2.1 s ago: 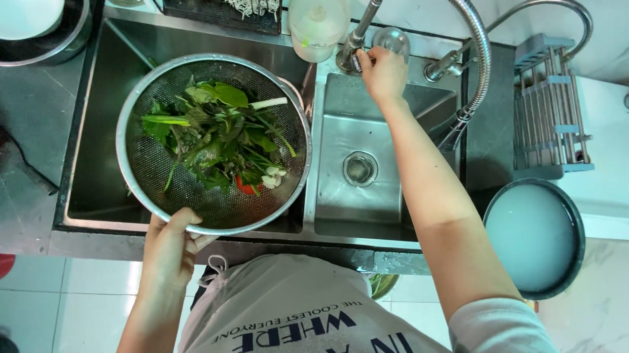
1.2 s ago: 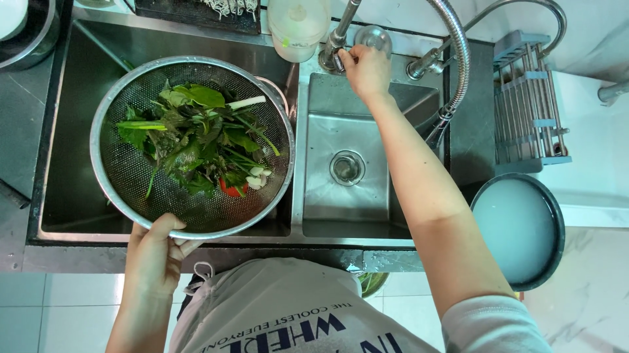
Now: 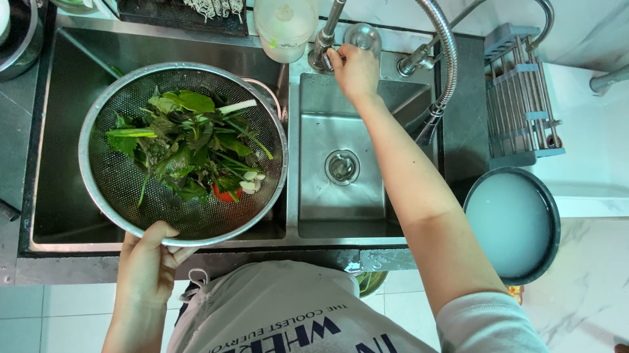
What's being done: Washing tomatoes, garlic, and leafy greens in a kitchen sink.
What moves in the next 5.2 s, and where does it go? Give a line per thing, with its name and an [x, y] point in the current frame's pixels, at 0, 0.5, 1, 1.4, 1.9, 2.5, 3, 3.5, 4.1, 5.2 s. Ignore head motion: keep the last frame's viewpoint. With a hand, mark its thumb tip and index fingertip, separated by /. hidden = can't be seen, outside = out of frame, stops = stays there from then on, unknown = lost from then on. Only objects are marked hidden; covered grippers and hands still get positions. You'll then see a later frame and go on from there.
flexible chrome faucet spout: [450, 61] [450, 61] [450, 61] [450, 61] [450, 61] [450, 61] [450, 61] [450, 61] [450, 61] [449, 42]
right hand: [328, 49]/[338, 59] [328, 50]/[336, 60] [328, 49]/[336, 59] [328, 49]/[336, 59] [328, 49]/[337, 60] [329, 51]/[336, 60] [337, 68]/[341, 72] [338, 57]/[339, 48] [339, 137]/[334, 131] [416, 101]/[435, 85]

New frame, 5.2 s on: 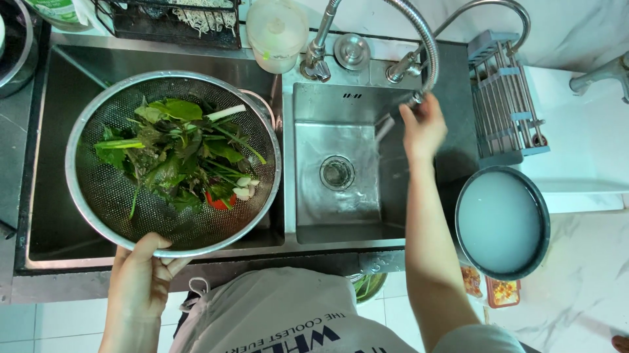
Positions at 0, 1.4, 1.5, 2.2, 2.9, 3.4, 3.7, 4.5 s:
flexible chrome faucet spout: [430, 51] [435, 65] stops
left hand: [164, 240]/[154, 235] [170, 241]/[160, 234] [170, 242]/[161, 233] [165, 246]/[159, 236] [173, 243]/[167, 232] [172, 240]/[168, 236] [174, 239]/[168, 237] [173, 241]/[164, 240]
right hand: [402, 108]/[421, 92] [326, 103]/[323, 94] [329, 86]/[320, 81] [367, 156]/[362, 151] [391, 174]/[385, 166] stops

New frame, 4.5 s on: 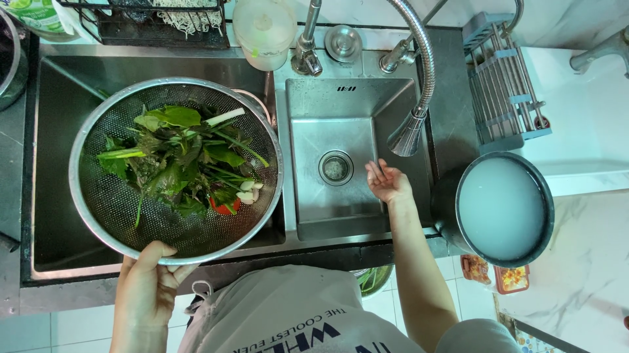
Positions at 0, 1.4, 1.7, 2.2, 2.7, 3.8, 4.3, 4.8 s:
metal mesh colander: [176, 172] [172, 173] [172, 174] [175, 171] [172, 172] [167, 177] [153, 174] [165, 170]
bunch of leafy greens: [179, 159] [174, 159] [175, 160] [178, 158] [175, 159] [165, 162] [153, 162] [169, 161]
red tomato: [225, 205] [221, 205] [222, 206] [224, 205] [222, 204] [214, 204] [205, 202] [216, 203]
peeled garlic cloves: [250, 192] [246, 192] [247, 193] [249, 191] [248, 192] [238, 190] [229, 187] [239, 190]
round metal drain stopper: [343, 44] [343, 44] [343, 44] [343, 44] [343, 44] [330, 43] [360, 151] [352, 169]
flexible chrome faucet spout: [428, 59] [428, 59] [428, 59] [428, 58] [425, 44] [423, 36] stops
left hand: [169, 247]/[161, 247] [166, 248]/[163, 243] [166, 250]/[159, 242] [168, 246]/[163, 240] [166, 248]/[157, 243] [161, 247]/[157, 241] [154, 249]/[151, 240] [161, 244]/[157, 240]
right hand: [386, 169]/[380, 161] [281, 84]/[304, 47] [294, 111]/[292, 91] [415, 149]/[406, 135] [397, 114]/[419, 96] [331, 46]/[336, 32] [361, 140]/[363, 142] [350, 164]/[352, 161]

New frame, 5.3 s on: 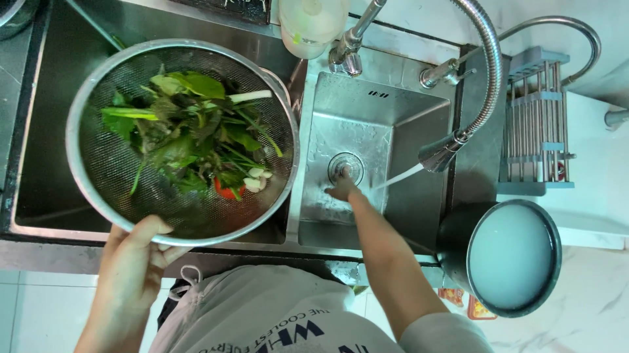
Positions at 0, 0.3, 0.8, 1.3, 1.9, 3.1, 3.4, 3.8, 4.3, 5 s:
metal mesh colander: [183, 142] [232, 147] [319, 167] [282, 148] [286, 155] [265, 141] [267, 140] [269, 142] [282, 147] [275, 141]
bunch of leafy greens: [188, 130] [235, 138] [305, 139] [414, 152] [373, 195] stops
red tomato: [230, 189] [253, 192] [309, 206] [284, 188] [285, 194] [278, 185] [279, 185] [281, 187] [287, 189] [284, 183]
peeled garlic cloves: [258, 179] [281, 189] [328, 216] [310, 192] [308, 198] [302, 190] [303, 190] [304, 193] [310, 194] [307, 188]
left hand: [166, 224]/[161, 213] [198, 221]/[192, 201] [269, 222]/[254, 173] [241, 215]/[226, 176] [246, 220]/[222, 172] [227, 216]/[216, 181] [227, 214]/[218, 179] [229, 213]/[220, 178] [239, 212]/[226, 172] [234, 208]/[223, 172]
right hand: [326, 192]/[336, 174] [344, 137]/[366, 108] [307, 157]/[321, 110] [435, 168]/[428, 157] [316, 166]/[342, 118] [403, 168]/[408, 154] [404, 159]/[408, 158] [403, 177]/[419, 154] [406, 178]/[402, 156] [400, 182]/[403, 175]

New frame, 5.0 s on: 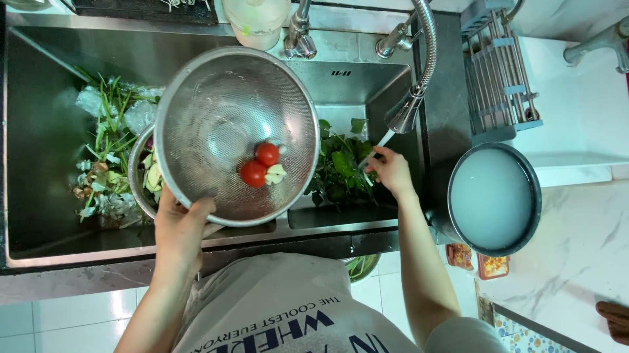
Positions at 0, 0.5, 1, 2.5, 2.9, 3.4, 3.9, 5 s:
metal mesh colander: [237, 136] [209, 139] [209, 140] [272, 155] [263, 151] [280, 165] [292, 175] [250, 150]
red tomato: [254, 174] [234, 176] [234, 177] [267, 194] [253, 200] [283, 197] [290, 207] [282, 168]
red tomato: [266, 154] [248, 155] [248, 156] [277, 171] [252, 176] [290, 169] [312, 175] [279, 142]
peeled garlic cloves: [275, 175] [258, 174] [257, 176] [290, 183] [278, 197] hidden hidden [385, 145]
left hand: [210, 204]/[193, 174] [187, 213]/[173, 187] [189, 214]/[174, 188] [236, 215]/[210, 174] [226, 212]/[204, 171] [243, 224]/[230, 190] [251, 228]/[247, 204] [222, 215]/[215, 193]
right hand: [371, 157]/[373, 151] [313, 192]/[312, 177] [365, 156]/[368, 142] [291, 198]/[295, 166] [274, 201]/[267, 184] [304, 197]/[307, 188] [314, 223]/[317, 212] [396, 119]/[392, 125]

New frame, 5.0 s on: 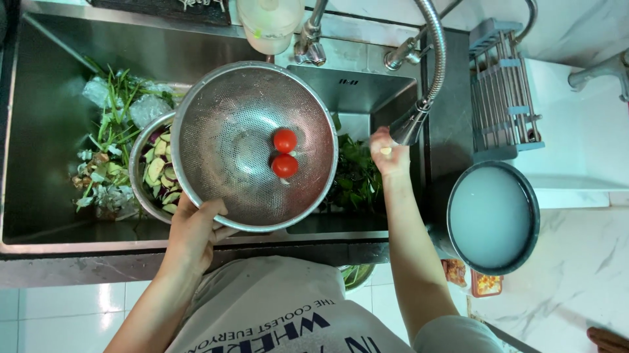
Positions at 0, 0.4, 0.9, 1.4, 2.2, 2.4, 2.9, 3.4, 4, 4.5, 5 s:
metal mesh colander: [255, 146] [259, 145] [273, 151] [275, 152] [281, 160] [283, 157] [291, 160] [291, 158] [249, 146] [248, 151] [209, 149]
red tomato: [285, 166] [283, 164] [271, 176] [288, 163] [266, 185] [276, 181] [291, 182] [293, 180] [261, 170] [258, 174] [220, 169]
red tomato: [284, 140] [284, 139] [301, 145] [316, 144] [296, 169] [299, 170] [306, 174] [312, 178] [282, 163] [280, 167] [240, 155]
peeled garlic cloves: [386, 151] hidden hidden hidden hidden [316, 181] [316, 161] [330, 156] [387, 158] [385, 153] [357, 149]
left hand: [222, 208]/[216, 186] [226, 205]/[216, 176] [237, 209]/[229, 182] [239, 209]/[230, 178] [241, 211]/[237, 187] [242, 210]/[238, 189] [249, 211]/[245, 191] [249, 210]/[245, 189] [217, 207]/[211, 192] [214, 211]/[209, 192] [184, 218]/[176, 196]
right hand: [399, 126]/[395, 132] [311, 168]/[300, 167] [299, 171]/[292, 153] [295, 178]/[307, 160] [285, 215]/[286, 207] [298, 184]/[292, 183] [321, 140]/[313, 143] [338, 128]/[316, 125] [394, 140]/[391, 137] [399, 133]/[394, 134] [353, 132]/[353, 142]

